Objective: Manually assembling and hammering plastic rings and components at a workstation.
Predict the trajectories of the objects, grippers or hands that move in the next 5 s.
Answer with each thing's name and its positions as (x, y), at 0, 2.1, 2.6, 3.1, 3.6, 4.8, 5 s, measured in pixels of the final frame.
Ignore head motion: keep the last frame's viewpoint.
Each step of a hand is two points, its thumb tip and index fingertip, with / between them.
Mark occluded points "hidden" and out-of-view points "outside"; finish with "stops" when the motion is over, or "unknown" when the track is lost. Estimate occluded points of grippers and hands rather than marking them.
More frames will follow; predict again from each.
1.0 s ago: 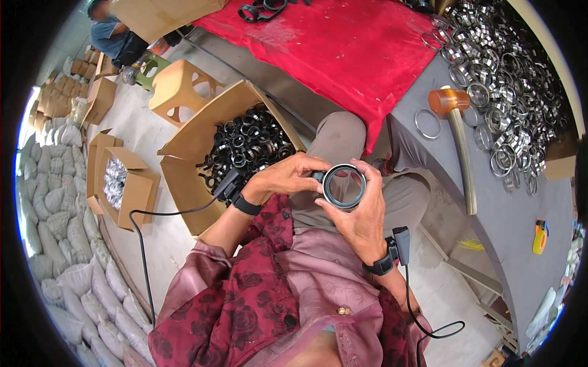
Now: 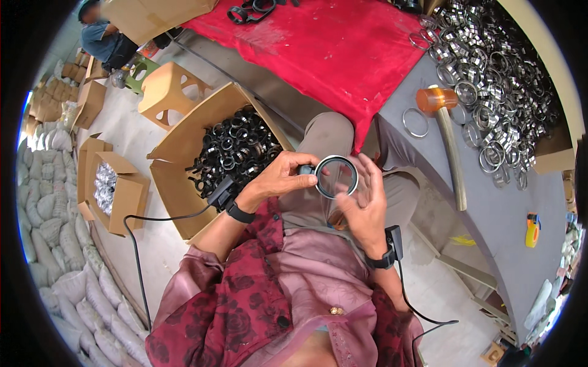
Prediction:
orange-headed mallet: (446, 127) (408, 88) (422, 53) (499, 101) (418, 36) (468, 147) (453, 135)
black plastic holder with metal ring insert: (335, 177) (368, 99) (369, 100) (367, 100) (371, 100) (268, 92) (215, 125)
left hand: (319, 183)/(324, 174) (349, 119)/(342, 114) (351, 121)/(344, 118) (348, 122)/(342, 120) (353, 122)/(347, 120) (263, 119)/(258, 119) (242, 143)/(225, 129)
right hand: (337, 193)/(361, 155) (418, 160)/(417, 107) (433, 123)/(439, 66) (462, 159)/(500, 123) (438, 92)/(436, 30) (453, 190)/(474, 160) (453, 177)/(464, 148)

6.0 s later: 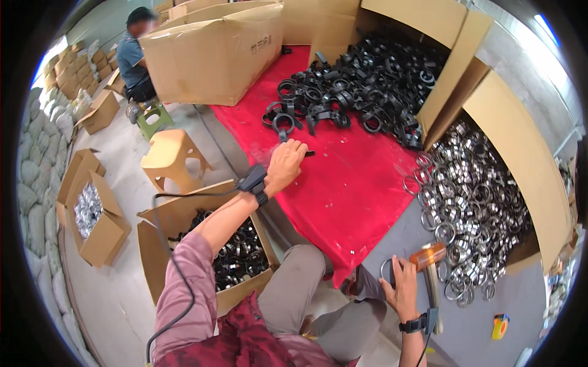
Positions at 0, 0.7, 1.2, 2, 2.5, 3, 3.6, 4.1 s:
black plastic ring holder: (300, 151) (359, 208) (374, 239) (373, 294) (350, 287) (332, 316) (321, 327) (317, 328)
shiny metal ring: (390, 270) (387, 272) (389, 289) (361, 335) (361, 331) (339, 335) (322, 334) (319, 332)
left hand: (298, 158)/(302, 153) (331, 220)/(334, 210) (356, 243)/(357, 243) (338, 309)/(354, 289) (326, 299)/(334, 282) (303, 302)/(318, 292) (292, 305)/(311, 301) (292, 307)/(310, 304)
right hand: (381, 281)/(395, 256) (374, 278)/(399, 254) (370, 292)/(414, 258) (339, 330)/(382, 311) (339, 327)/(390, 305) (322, 332)/(374, 302) (304, 334)/(345, 305) (302, 332)/(342, 306)

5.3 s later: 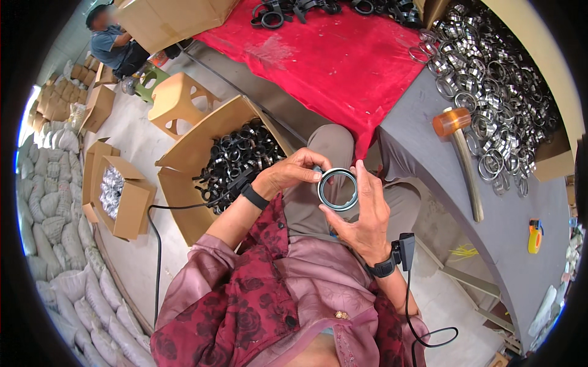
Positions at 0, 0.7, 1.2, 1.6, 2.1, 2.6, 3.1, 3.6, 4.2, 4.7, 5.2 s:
orange-headed mallet: (461, 145) (461, 145) (461, 145) (461, 145) (459, 147) (459, 124) (449, 98) (451, 46) (436, 125) (420, 100) (438, 78)
black plastic ring holder: (338, 189) (344, 186) (353, 185) (363, 181) (370, 116) (370, 113) stops
shiny metal ring: (338, 189) (344, 186) (353, 185) (363, 181) (370, 115) stops
left hand: (318, 180)/(330, 180) (325, 175)/(333, 177) (334, 180)/(339, 177) (345, 179)/(350, 177) (358, 122)/(346, 118) (360, 124)/(348, 121) (358, 132)/(347, 126) (363, 135)/(352, 131) stops
right hand: (328, 205)/(361, 160) (332, 204)/(367, 160) (363, 190)/(365, 171) (383, 179)/(382, 165) (458, 174)/(472, 154) (447, 172)/(469, 131) (441, 148)/(463, 99) (449, 99)/(462, 43) (433, 173)/(446, 130) (421, 152)/(423, 97) (436, 130)/(449, 77)

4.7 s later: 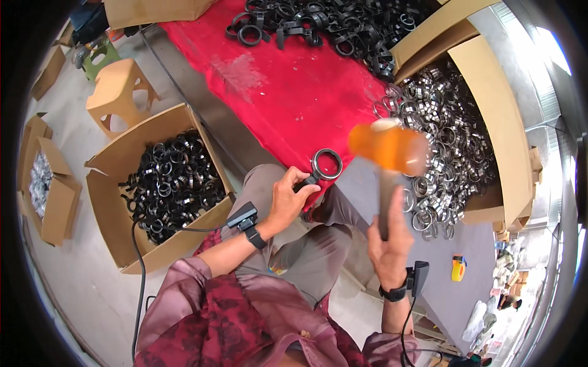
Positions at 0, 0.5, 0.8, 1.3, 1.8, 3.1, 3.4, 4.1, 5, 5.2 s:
orange-headed mallet: (389, 179) (408, 158) (373, 185) (388, 193) stops
black plastic ring holder: (327, 164) (328, 164) (306, 157) hidden hidden hidden hidden hidden hidden hidden
shiny metal ring: (327, 164) (328, 164) (306, 157) hidden hidden hidden hidden hidden hidden hidden
black plastic ring holder: (280, 39) (280, 39) (280, 39) (280, 39) (280, 42) (317, 145) (302, 144) (334, 192) (335, 209) (328, 210)
shiny metal ring: (381, 109) (381, 109) (381, 109) (381, 109) (381, 109) (368, 125) (344, 161) (307, 228) (325, 260) (320, 263)
left hand: (317, 186)/(306, 179) (319, 184)/(307, 178) (295, 178)/(286, 171) (232, 123)/(225, 102) (279, 42)/(273, 46) (302, 176)/(301, 179) (292, 173)/(293, 179) (307, 200)/(294, 210) (306, 262)/(305, 249) (296, 260)/(294, 252)
right hand: (376, 220)/(396, 182) (392, 201)/(420, 162) (369, 223)/(385, 189) (380, 217)/(397, 199) (381, 223)/(395, 200) (362, 131)/(386, 115) (336, 176)/(357, 146) (310, 257)/(338, 212) (305, 266)/(344, 255) (300, 270)/(340, 261)

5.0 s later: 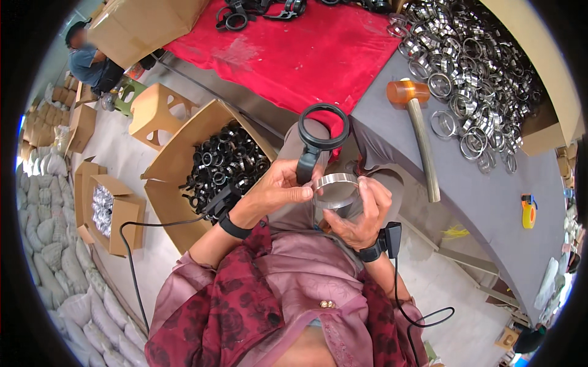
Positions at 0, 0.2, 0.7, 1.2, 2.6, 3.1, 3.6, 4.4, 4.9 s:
black plastic ring holder: (323, 127) (318, 129) (328, 150) (312, 149) (309, 182) (302, 196) (291, 196) (290, 200) (292, 203)
shiny metal ring: (334, 191) (328, 194) (321, 188) (331, 184) (316, 193) (305, 197) (293, 197) (295, 200) (298, 203)
left hand: (310, 193)/(317, 184) (299, 192)/(306, 190) (298, 175)/(299, 188) (288, 159)/(306, 181) (280, 183)/(272, 204) (281, 191)/(276, 203) (278, 175)/(286, 181) (284, 175)/(286, 183) (287, 174)/(282, 183)
right hand: (323, 205)/(359, 184) (317, 210)/(352, 190) (311, 209)/(335, 160) (315, 199)/(345, 168) (316, 215)/(320, 166) (306, 219)/(310, 170) (294, 216)/(302, 170) (291, 221)/(300, 178) (296, 223)/(305, 179)

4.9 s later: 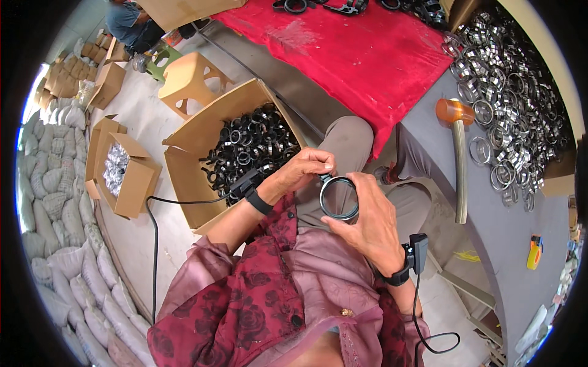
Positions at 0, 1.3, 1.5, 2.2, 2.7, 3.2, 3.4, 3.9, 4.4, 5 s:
orange-headed mallet: (458, 137) (458, 137) (458, 137) (458, 137) (458, 138) (451, 124) (421, 135) (420, 89) (455, 113) (427, 108)
black plastic ring holder: (340, 197) (347, 174) (350, 175) (369, 160) (388, 105) (390, 110) stops
shiny metal ring: (340, 198) (347, 174) (350, 175) (369, 160) (389, 104) (390, 109) stops
left hand: (330, 167)/(321, 175) (333, 167)/(327, 159) (336, 168)/(326, 160) (347, 153)/(343, 154) (371, 120)/(369, 121) (378, 133)/(375, 138) (381, 132)/(376, 136) stops
right hand: (331, 219)/(351, 176) (356, 192)/(365, 170) (364, 187)/(360, 176) (389, 165)/(384, 154) (455, 172)/(469, 155) (439, 182)/(462, 138) (424, 191)/(436, 142) (430, 153)/(435, 95) (439, 171)/(460, 125) (439, 156)/(449, 108)

